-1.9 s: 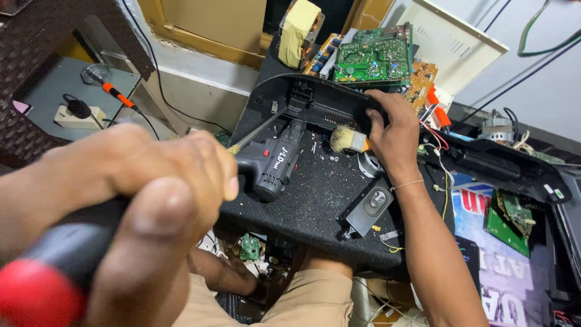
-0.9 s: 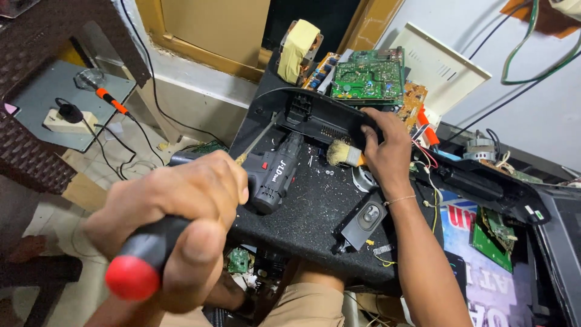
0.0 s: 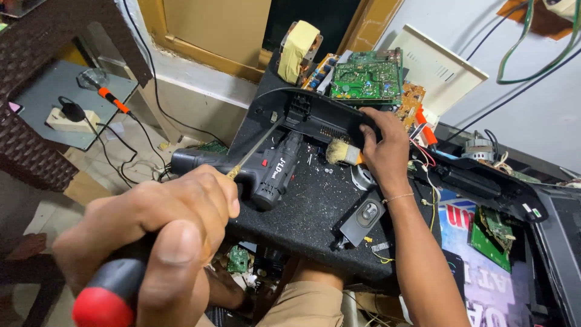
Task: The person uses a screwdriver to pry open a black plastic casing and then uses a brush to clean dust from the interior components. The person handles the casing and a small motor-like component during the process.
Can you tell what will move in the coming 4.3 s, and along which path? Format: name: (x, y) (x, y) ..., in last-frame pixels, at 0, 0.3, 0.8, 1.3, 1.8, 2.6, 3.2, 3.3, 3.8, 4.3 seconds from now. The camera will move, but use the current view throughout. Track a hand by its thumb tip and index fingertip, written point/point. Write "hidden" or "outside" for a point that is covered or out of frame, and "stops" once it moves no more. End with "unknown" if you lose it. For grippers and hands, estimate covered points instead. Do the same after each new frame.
long screwdriver with red and black handle: (218, 186) (206, 161) (205, 199) (233, 221) (214, 213) (212, 211) (221, 219) (220, 218) (220, 208) (204, 206)
left hand: (188, 225)/(203, 249) (149, 167)/(155, 187) (149, 261)/(163, 264) (210, 283)/(227, 249) (173, 266)/(191, 240) (173, 265)/(190, 241) (192, 275)/(207, 256) (191, 271)/(203, 251) (188, 261)/(199, 238) (157, 257)/(173, 234)

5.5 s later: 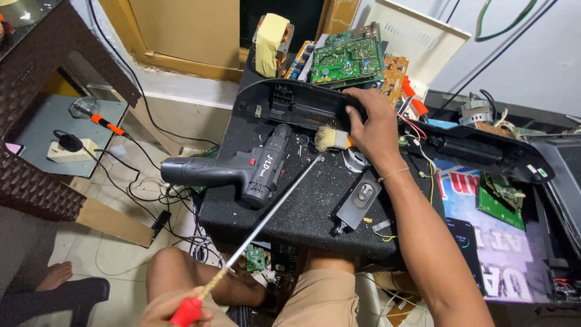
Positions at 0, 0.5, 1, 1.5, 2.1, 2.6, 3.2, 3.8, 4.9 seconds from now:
long screwdriver with red and black handle: (211, 286) (290, 248) (302, 234) stops
long black plastic casing: (400, 129) (404, 128) (409, 128) (407, 129) (405, 119) (406, 118) (407, 120) (402, 122) (402, 120)
small grey clip: (258, 111) (258, 111) (258, 111) (258, 111) (258, 114) (261, 114) (264, 114) (263, 139) (263, 139)
left hand: (202, 305)/(205, 300) (291, 306)/(299, 289) (290, 287)/(313, 263) (264, 218)/(261, 218) (260, 117)/(263, 107) (276, 122)/(271, 106) (264, 130)/(270, 117) (244, 122)/(254, 119) (261, 128)/(258, 144)
right hand: (349, 109)/(346, 94) (350, 109)/(347, 93) (352, 110)/(350, 92) (354, 108)/(352, 92) (351, 107)/(346, 91) (352, 107)/(349, 91) (356, 110)/(349, 93) (350, 108)/(345, 91) (358, 97)/(354, 88)

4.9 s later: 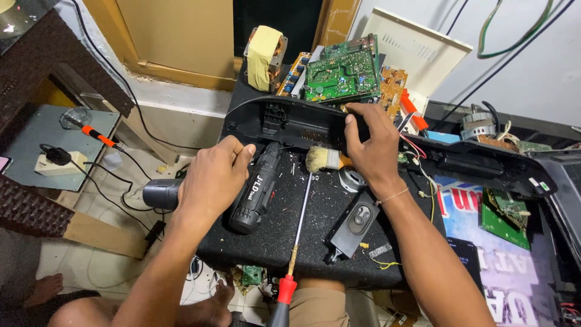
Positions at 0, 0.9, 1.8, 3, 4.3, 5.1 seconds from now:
paintbrush with orange handle: (333, 159) (329, 166) (345, 148) (253, 226) (264, 261) (284, 254)
small black rectangular speaker: (355, 224) (355, 224) (355, 224) (355, 224) (359, 230) (370, 210)
left hand: (247, 149)/(244, 166) (248, 151)/(240, 166) (258, 157)/(257, 160) (235, 257)/(242, 244) (247, 293)/(252, 273) (267, 287)/(274, 263)
right hand: (351, 116)/(346, 106) (314, 177)/(316, 156) (333, 142)/(350, 126) (361, 123)/(352, 127) (364, 203)/(384, 189) (388, 189)/(378, 172)

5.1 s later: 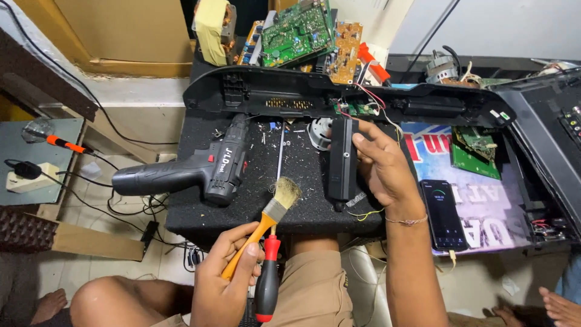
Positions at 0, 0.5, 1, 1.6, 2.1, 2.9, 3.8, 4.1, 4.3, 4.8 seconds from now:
paintbrush with orange handle: (269, 218) (281, 202) (302, 139) (305, 127) (309, 156) (333, 213) (331, 207) (317, 151) (322, 171) (316, 145)
left hand: (253, 247)/(258, 226) (267, 231)/(271, 208) (308, 164)/(312, 156) (313, 152)/(313, 151) (298, 179)/(303, 162) (310, 232)/(319, 204) (310, 226)/(315, 196) (308, 177)/(309, 153) (313, 194)/(317, 184) (311, 172)/(310, 160)
right hand: (353, 137)/(344, 124) (345, 145)/(341, 129) (341, 147)/(343, 127) (345, 148)/(343, 129) (353, 146)/(342, 129) (355, 150)/(338, 138) (352, 146)/(336, 137) stops

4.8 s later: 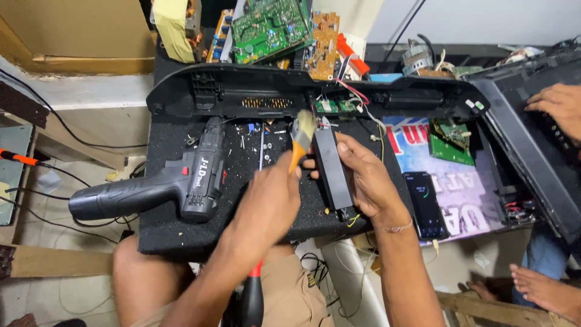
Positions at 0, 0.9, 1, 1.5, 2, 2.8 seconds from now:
paintbrush with orange handle: (300, 148) (307, 240) (298, 241) (288, 237) (291, 233) (282, 213)
small black rectangular speaker: (332, 170) (331, 170) (329, 170) (317, 179) (317, 182) (310, 181)
left hand: (297, 179)/(294, 164) (302, 277)/(303, 259) (291, 277)/(294, 249) (281, 275)/(281, 238) (283, 266)/(280, 233) (270, 251)/(270, 216)
right hand: (336, 145)/(322, 133) (337, 148)/(317, 138) (338, 149)/(315, 139) (321, 172)/(314, 139) (325, 165)/(315, 137) (323, 166)/(315, 141)

